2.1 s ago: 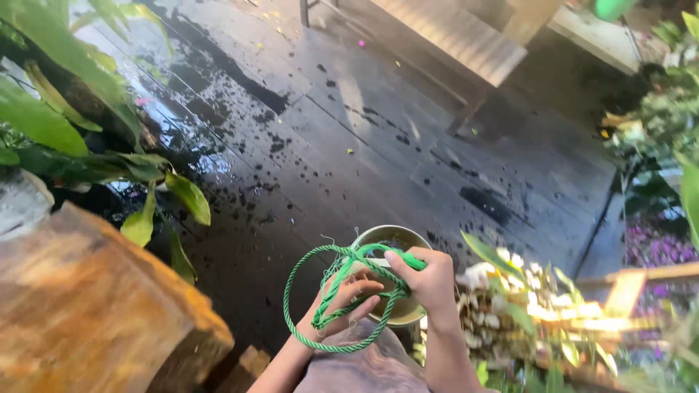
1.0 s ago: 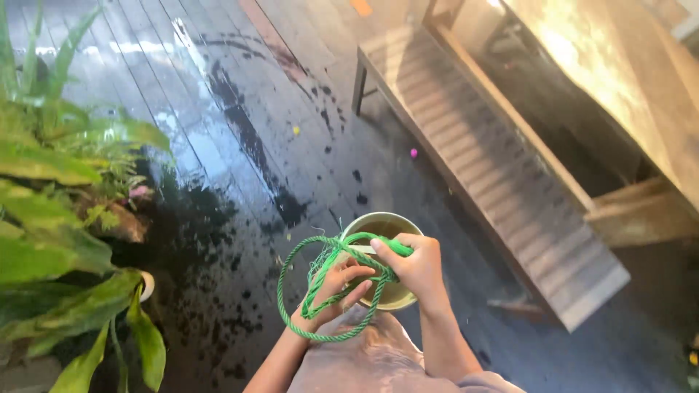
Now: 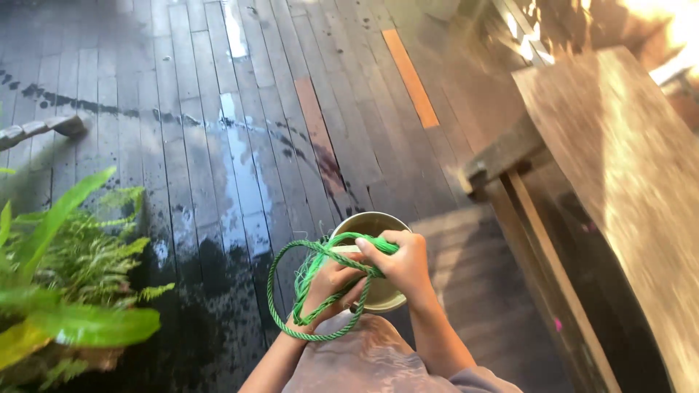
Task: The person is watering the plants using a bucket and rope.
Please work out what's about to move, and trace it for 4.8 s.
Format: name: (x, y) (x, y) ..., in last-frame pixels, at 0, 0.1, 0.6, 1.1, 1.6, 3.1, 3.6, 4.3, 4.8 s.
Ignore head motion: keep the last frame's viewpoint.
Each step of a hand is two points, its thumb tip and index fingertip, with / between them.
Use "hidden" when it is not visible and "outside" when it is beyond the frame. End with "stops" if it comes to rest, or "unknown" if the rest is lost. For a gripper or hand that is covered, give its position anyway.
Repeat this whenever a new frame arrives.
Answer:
pale green bucket with green rope: (371, 261) (370, 214) (368, 53) outside outside outside outside outside outside
left hand: (363, 282)/(369, 271) (366, 239)/(368, 230) (371, 68)/(372, 61) outside outside outside outside outside outside
right hand: (361, 242)/(376, 254) (364, 196)/(376, 211) (371, 25)/(373, 40) outside outside outside outside outside outside

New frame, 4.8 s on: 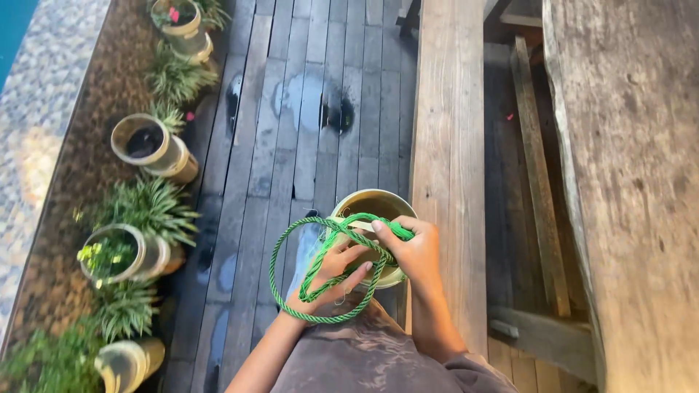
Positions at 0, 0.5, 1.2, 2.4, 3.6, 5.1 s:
pale green bucket with green rope: (374, 237) (392, 36) outside outside outside outside
left hand: (368, 268)/(371, 249) (384, 61)/(391, 49) outside outside outside outside
right hand: (377, 224)/(379, 234) (398, 21)/(401, 35) outside outside outside outside

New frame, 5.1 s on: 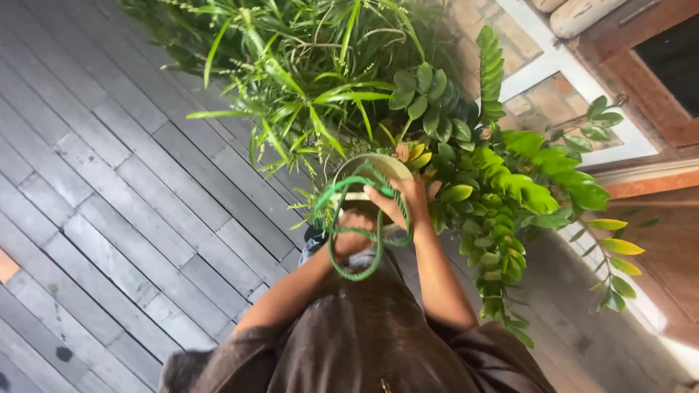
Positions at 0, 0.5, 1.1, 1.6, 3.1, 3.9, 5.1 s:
pale green bucket with green rope: (371, 194) (372, 146) (378, 131) (383, 125) (378, 166) (396, 181) (412, 174)
left hand: (372, 236)/(366, 233) (371, 166)/(374, 153) (374, 151)/(383, 133) (380, 147)/(384, 133) (349, 182)/(352, 183) (405, 181)/(414, 180) (387, 178)/(393, 173)
right hand: (367, 189)/(373, 175) (360, 110)/(381, 121) (364, 92)/(383, 103) (364, 84)/(381, 99) (362, 179)/(374, 180) (410, 174)/(430, 168) (383, 188)/(406, 181)

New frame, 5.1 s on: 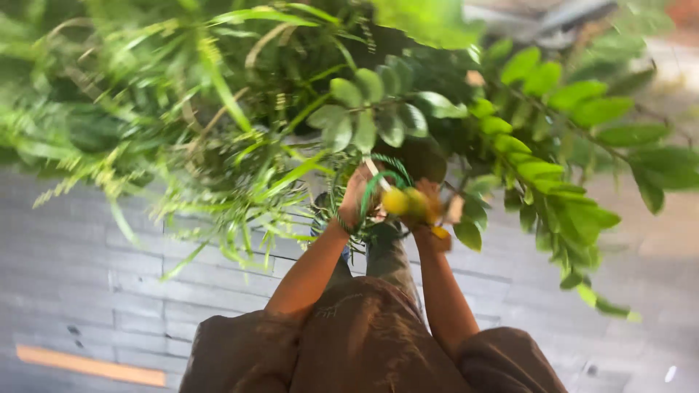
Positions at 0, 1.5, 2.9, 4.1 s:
pale green bucket with green rope: (404, 175) (3, 199) (81, 88) (88, 61)
left hand: (381, 187)/(384, 177) (25, 229)/(3, 227) (98, 83)/(88, 61) (107, 44)/(95, 28)
right hand: (381, 223)/(401, 197) (54, 220)/(37, 206) (54, 70)/(62, 49) (34, 19)/outside

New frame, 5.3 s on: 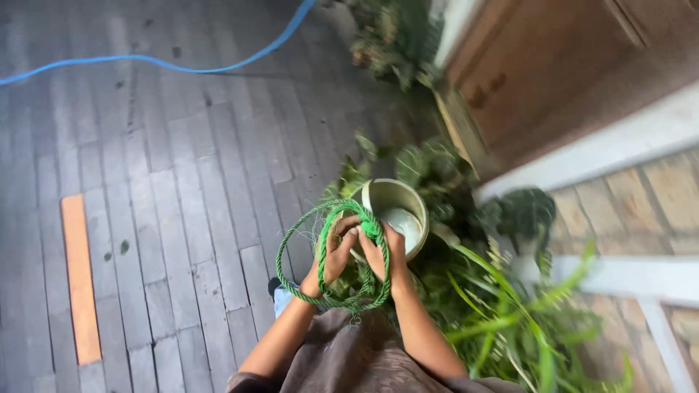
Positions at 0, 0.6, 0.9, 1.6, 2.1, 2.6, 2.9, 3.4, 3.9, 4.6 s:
pale green bucket with green rope: (388, 222) (122, 232) (32, 296) outside outside outside outside outside outside hidden
left hand: (355, 232)/(360, 219) (151, 235)/(143, 229) (49, 288)/(38, 292) outside outside outside outside outside outside unknown
right hand: (363, 230)/(367, 221) (158, 236)/(157, 232) (76, 286)/(55, 292) outside outside outside outside outside unknown

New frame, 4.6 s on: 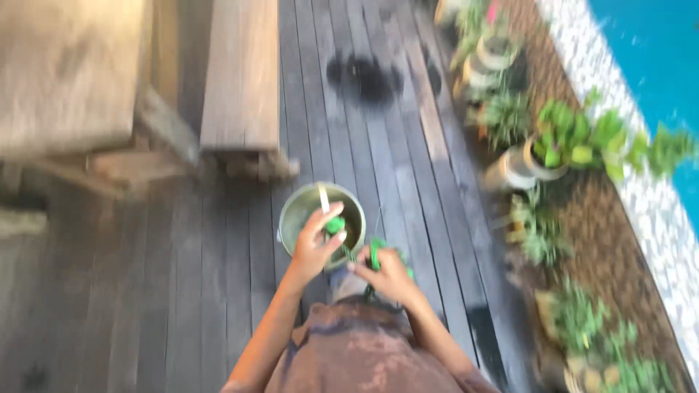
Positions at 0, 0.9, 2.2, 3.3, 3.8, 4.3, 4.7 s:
pale green bucket with green rope: (322, 224) outside outside outside outside outside outside
left hand: (344, 231)/(343, 206) outside outside outside outside outside outside
right hand: (352, 260)/(361, 258) outside outside outside outside outside outside

